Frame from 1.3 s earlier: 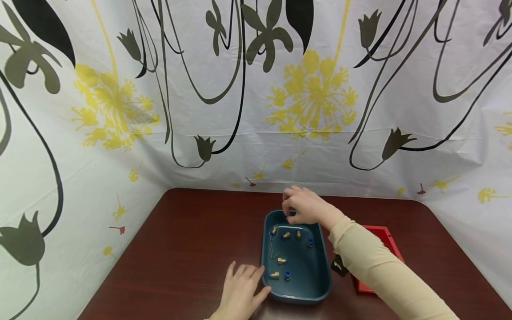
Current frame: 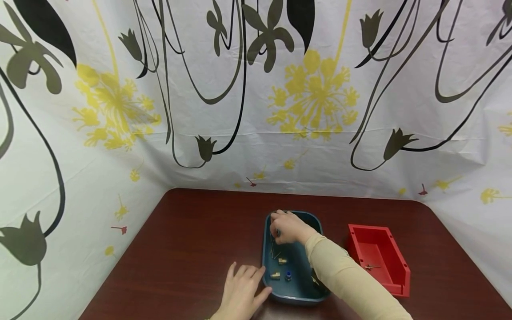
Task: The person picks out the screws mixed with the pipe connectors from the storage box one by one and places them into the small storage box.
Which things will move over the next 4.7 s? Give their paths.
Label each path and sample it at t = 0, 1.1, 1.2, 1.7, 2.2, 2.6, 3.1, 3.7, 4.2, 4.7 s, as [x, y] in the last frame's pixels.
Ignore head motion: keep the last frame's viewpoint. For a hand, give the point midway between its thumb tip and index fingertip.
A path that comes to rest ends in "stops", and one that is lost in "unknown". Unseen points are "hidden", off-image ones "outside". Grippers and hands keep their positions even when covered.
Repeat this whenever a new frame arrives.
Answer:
right hand: [281, 240] [279, 241] [279, 240] [281, 242] [283, 245] [284, 245] [284, 240] [286, 234] [291, 231] [299, 229]

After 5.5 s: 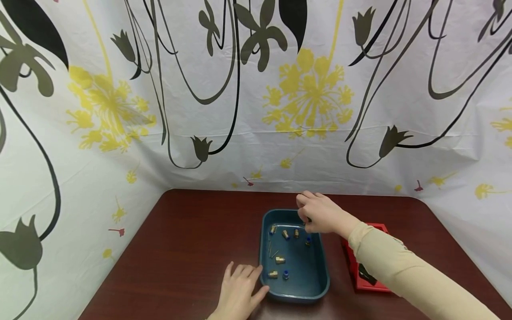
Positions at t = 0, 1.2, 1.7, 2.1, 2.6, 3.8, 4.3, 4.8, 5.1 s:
small metal screw: [304, 224] [341, 219] [357, 221] [362, 225] [365, 233] hidden hidden hidden hidden
right hand: [311, 225] [347, 219] [364, 220] [369, 225] [371, 235] [373, 254] [368, 260] stops

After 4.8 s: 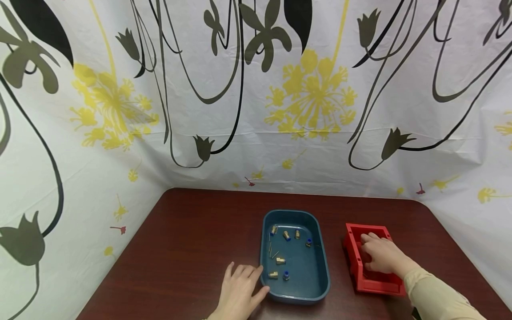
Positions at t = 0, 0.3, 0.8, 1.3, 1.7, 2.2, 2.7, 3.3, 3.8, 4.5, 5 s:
right hand: [368, 264] [368, 262] [374, 250] [367, 231] [353, 223] [330, 219] [311, 221] [296, 225] [284, 232] [278, 239] [277, 243]

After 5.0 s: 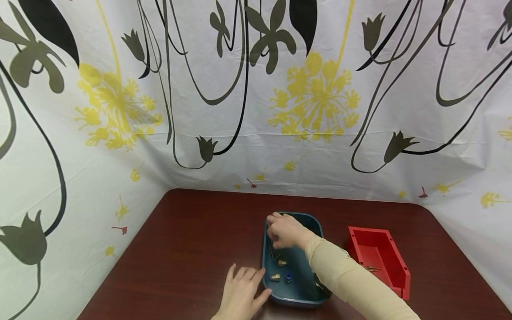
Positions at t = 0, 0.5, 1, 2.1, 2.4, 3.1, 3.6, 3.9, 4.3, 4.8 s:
small metal screw: [278, 256] [278, 256] hidden hidden hidden hidden hidden [280, 243] [282, 237] [292, 230]
right hand: [280, 245] [283, 250] [283, 251] [283, 255] [284, 255] [284, 256] [287, 249] [290, 243] [291, 238] [301, 233]

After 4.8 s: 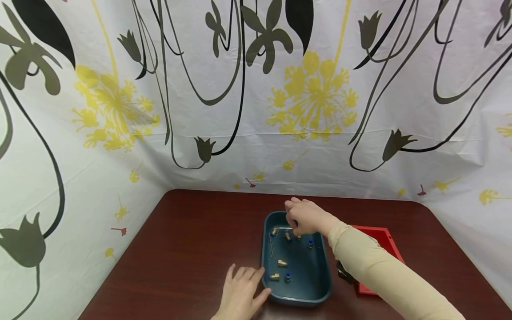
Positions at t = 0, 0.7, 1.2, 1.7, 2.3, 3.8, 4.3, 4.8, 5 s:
small metal screw: [290, 229] [313, 221] [334, 219] [355, 220] [372, 232] hidden [370, 262] stops
right hand: [299, 233] [323, 223] [345, 221] [367, 223] [383, 236] [377, 256] [378, 247] [374, 229] [365, 222]

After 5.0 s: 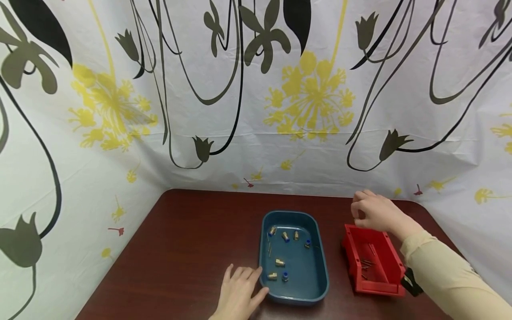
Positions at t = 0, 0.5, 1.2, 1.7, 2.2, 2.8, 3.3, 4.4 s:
right hand: [362, 221] [330, 210] [290, 221] [278, 232] [277, 239] [277, 247] [277, 251] [279, 254]

